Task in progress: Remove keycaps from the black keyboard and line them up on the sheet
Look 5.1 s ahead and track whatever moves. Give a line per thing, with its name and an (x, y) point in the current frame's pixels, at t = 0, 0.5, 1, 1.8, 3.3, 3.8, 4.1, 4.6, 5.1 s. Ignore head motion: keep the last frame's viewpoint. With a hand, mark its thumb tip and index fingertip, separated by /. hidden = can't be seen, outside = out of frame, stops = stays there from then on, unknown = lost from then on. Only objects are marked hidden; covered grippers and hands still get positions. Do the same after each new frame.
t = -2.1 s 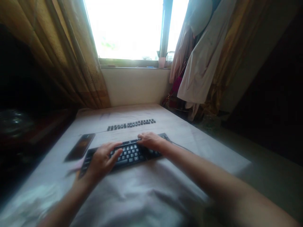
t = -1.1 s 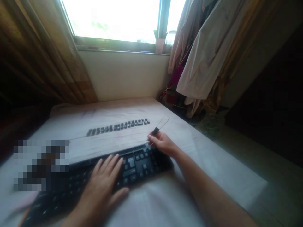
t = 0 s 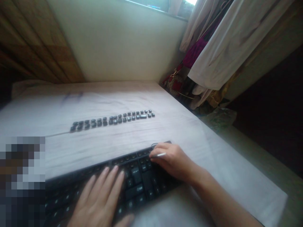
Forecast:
wire keycap puller with black handle: (158, 155) (159, 149) (160, 154) (149, 174) (141, 167) stops
small black keycap: hidden hidden (144, 164) (129, 172) (159, 113) stops
left hand: (126, 213)/(124, 176) (126, 212)/(124, 176) (127, 213)/(126, 175) (127, 176)/(129, 169) (120, 173)/(124, 162) unknown
right hand: (152, 157)/(151, 160) (154, 154)/(152, 156) (151, 159)/(147, 163) (147, 163)/(138, 161) (161, 115)/(159, 113) (157, 115)/(155, 113) (157, 115)/(155, 113) (158, 115)/(155, 113) (148, 145)/(142, 148)

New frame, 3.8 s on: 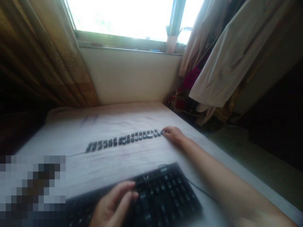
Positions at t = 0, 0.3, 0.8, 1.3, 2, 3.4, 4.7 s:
wire keycap puller with black handle: (149, 190) (149, 190) (149, 190) (149, 190) (148, 189) (172, 167) (173, 167)
right hand: (164, 134)/(161, 132) (164, 134)/(161, 132) (164, 134)/(162, 132) (155, 167)/(150, 169) (153, 180)/(154, 186) (167, 174)/(166, 176) (167, 174)/(167, 176)

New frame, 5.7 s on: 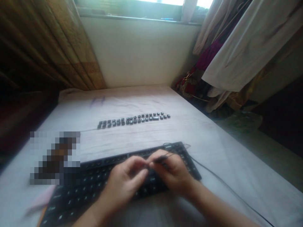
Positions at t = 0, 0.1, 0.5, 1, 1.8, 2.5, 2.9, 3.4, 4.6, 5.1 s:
wire keycap puller with black handle: (161, 158) (161, 159) (159, 165) (156, 163) (153, 161) (153, 161) (153, 161) (153, 161) (193, 138) (185, 146)
small black keycap: (147, 165) (147, 165) (144, 162) (146, 163) (175, 116) (172, 114) stops
left hand: (146, 170)/(148, 168) (146, 169)/(147, 166) (144, 167)/(145, 161) (144, 167)/(146, 158) (132, 162)/(134, 152) (133, 162)/(135, 154) stops
right hand: (152, 163)/(148, 166) (153, 162)/(149, 164) (157, 156)/(149, 155) (152, 165)/(147, 157) (178, 117)/(175, 116) (173, 116)/(170, 114) (175, 116)/(172, 113) (160, 158)/(154, 158) (182, 145)/(181, 144) (179, 150)/(176, 150)

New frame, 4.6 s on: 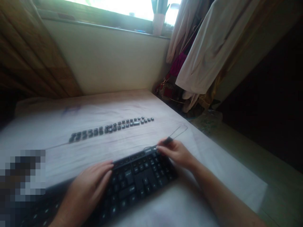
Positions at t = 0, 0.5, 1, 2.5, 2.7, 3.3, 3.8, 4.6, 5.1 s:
wire keycap puller with black handle: (168, 141) (162, 148) (155, 148) (137, 175) (137, 175) (138, 168) (137, 168) stops
small black keycap: hidden hidden hidden (112, 180) (112, 177) (111, 175) (113, 176) (157, 117) (156, 117)
left hand: (111, 176)/(113, 168) (111, 175)/(114, 168) (111, 175)/(114, 168) (121, 181)/(124, 174) (122, 179)/(125, 172) (117, 176)/(119, 168) (120, 176)/(125, 168) (106, 175)/(110, 162) (107, 175)/(111, 164)
right hand: (158, 149)/(158, 148) (157, 153)/(154, 154) (154, 154)/(155, 157) (125, 178)/(118, 179) (124, 179)/(115, 175) (136, 163)/(131, 163) (120, 176)/(117, 173) (159, 119)/(156, 118) (157, 118)/(154, 118)

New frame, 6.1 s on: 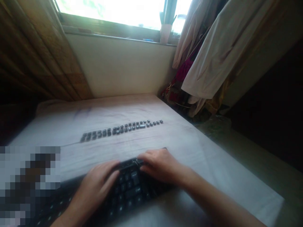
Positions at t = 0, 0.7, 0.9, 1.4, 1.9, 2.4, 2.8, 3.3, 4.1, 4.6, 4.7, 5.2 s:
wire keycap puller with black handle: (141, 172) (146, 163) (161, 142) (181, 134) (175, 144) (170, 149) (167, 149) (182, 140) (140, 171) (144, 172) (145, 172) (141, 164)
small black keycap: hidden hidden hidden hidden hidden hidden (166, 154) (169, 150) (129, 179) (125, 174) stops
left hand: (116, 172)/(119, 164) (116, 174)/(119, 164) (117, 173)/(118, 163) (117, 174)/(119, 163) (117, 175)/(119, 163) (117, 175)/(119, 164) (118, 174)/(119, 163) (118, 174)/(119, 163) (130, 183)/(132, 178) (127, 177)/(127, 171) (126, 177)/(126, 172) (128, 178)/(126, 175)
right hand: (142, 168)/(140, 162) (149, 158)/(141, 159) (165, 144)/(158, 136) (173, 138)/(170, 146) (167, 151)/(168, 149) (165, 156)/(163, 157) (164, 154)/(164, 157) (172, 146)/(171, 148) (133, 177)/(130, 178) (141, 166)/(133, 164) (143, 165)/(136, 164) (130, 185)/(126, 174)

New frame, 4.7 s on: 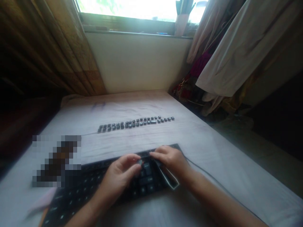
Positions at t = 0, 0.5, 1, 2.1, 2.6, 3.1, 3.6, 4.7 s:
wire keycap puller with black handle: (159, 163) (156, 153) (156, 153) (156, 153) (156, 153) (164, 154) (198, 136) (188, 140)
small black keycap: (140, 162) (141, 162) (142, 160) (177, 115) stops
left hand: (141, 165)/(140, 161) (143, 166)/(140, 164) (139, 164)/(138, 159) (128, 160)/(132, 152) (130, 160)/(133, 154) (130, 160)/(133, 155) (131, 162)/(132, 155) (132, 162)/(133, 155)
right hand: (155, 157)/(148, 155) (144, 171)/(140, 162) (145, 164)/(143, 161) (178, 118)/(175, 115) (164, 135)/(159, 135) (162, 145)/(162, 148) (185, 142)/(183, 142) (180, 146)/(180, 150)

